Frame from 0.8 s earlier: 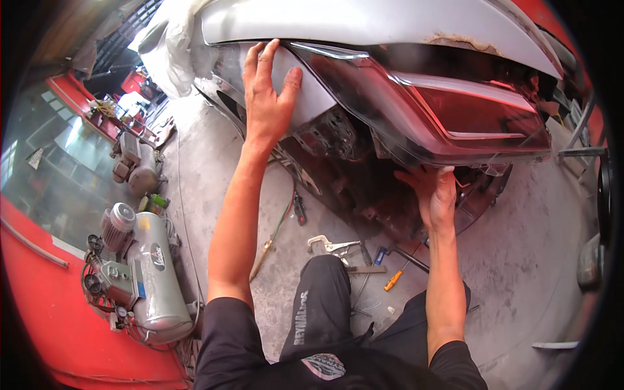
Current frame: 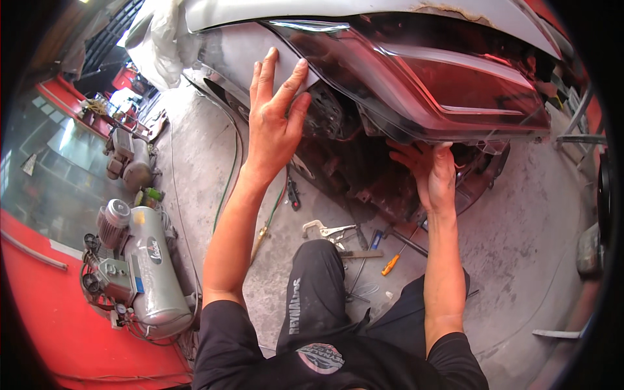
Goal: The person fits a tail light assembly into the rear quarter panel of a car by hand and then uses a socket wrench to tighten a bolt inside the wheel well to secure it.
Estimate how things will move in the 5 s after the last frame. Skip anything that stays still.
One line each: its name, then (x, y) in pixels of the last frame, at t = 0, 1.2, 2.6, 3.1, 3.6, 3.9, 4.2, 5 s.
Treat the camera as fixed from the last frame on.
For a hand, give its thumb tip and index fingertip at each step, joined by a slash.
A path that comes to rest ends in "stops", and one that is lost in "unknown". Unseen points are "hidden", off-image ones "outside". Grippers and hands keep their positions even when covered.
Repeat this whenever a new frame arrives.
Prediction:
left hand: (305, 95)/(305, 63) (311, 79)/(288, 53) (308, 85)/(288, 56) (309, 84)/(289, 55) (311, 89)/(292, 57) (310, 87)/(294, 55) (314, 100)/(304, 62) (289, 67)/(264, 39)

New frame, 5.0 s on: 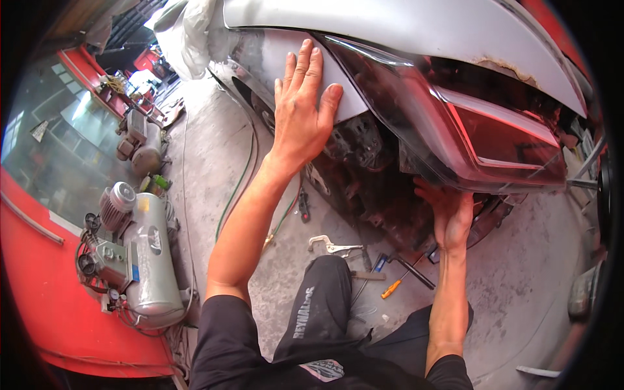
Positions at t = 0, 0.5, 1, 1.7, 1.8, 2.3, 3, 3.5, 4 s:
car light assembly: (453, 127) (453, 125) (453, 125) (457, 124) (459, 123) (458, 123) (460, 131) (465, 137) (468, 134)
left hand: (338, 87)/(316, 51) (316, 38)/(301, 47) (307, 37)/(296, 47) (317, 55)/(310, 34) (322, 59)/(316, 36) (316, 60)/(316, 34) (363, 61)/(340, 26) (380, 79)/(391, 55) (382, 79)/(380, 48)
right hand: (471, 188)/(445, 163) (472, 187)/(451, 162) (469, 188)/(451, 166) (474, 189)/(453, 161) (476, 189)/(454, 161) (471, 187)/(451, 163) (465, 187)/(449, 168) (463, 184)/(449, 168) (485, 189)/(463, 161)

